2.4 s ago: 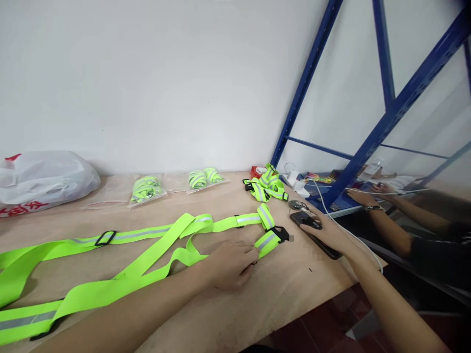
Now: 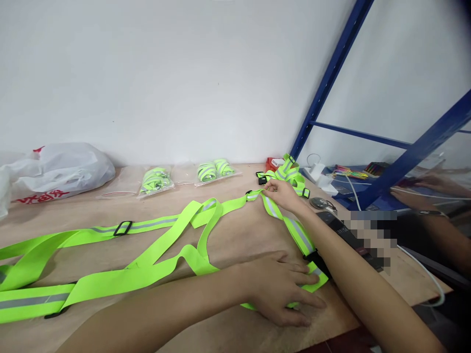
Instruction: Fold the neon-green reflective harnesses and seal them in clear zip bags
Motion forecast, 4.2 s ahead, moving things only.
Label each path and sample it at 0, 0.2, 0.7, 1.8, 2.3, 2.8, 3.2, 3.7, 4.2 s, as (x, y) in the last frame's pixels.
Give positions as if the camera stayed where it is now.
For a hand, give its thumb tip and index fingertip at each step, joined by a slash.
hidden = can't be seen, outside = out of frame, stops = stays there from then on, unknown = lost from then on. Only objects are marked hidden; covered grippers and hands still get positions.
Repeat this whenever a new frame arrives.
right hand: (263, 191)/(265, 192) (260, 191)/(260, 192) (264, 211)/(266, 204) (275, 214)/(274, 217) (269, 211)/(270, 211) (264, 190)/(263, 193) (269, 194)/(271, 200) (256, 211)/(242, 200) (245, 211)/(246, 209)

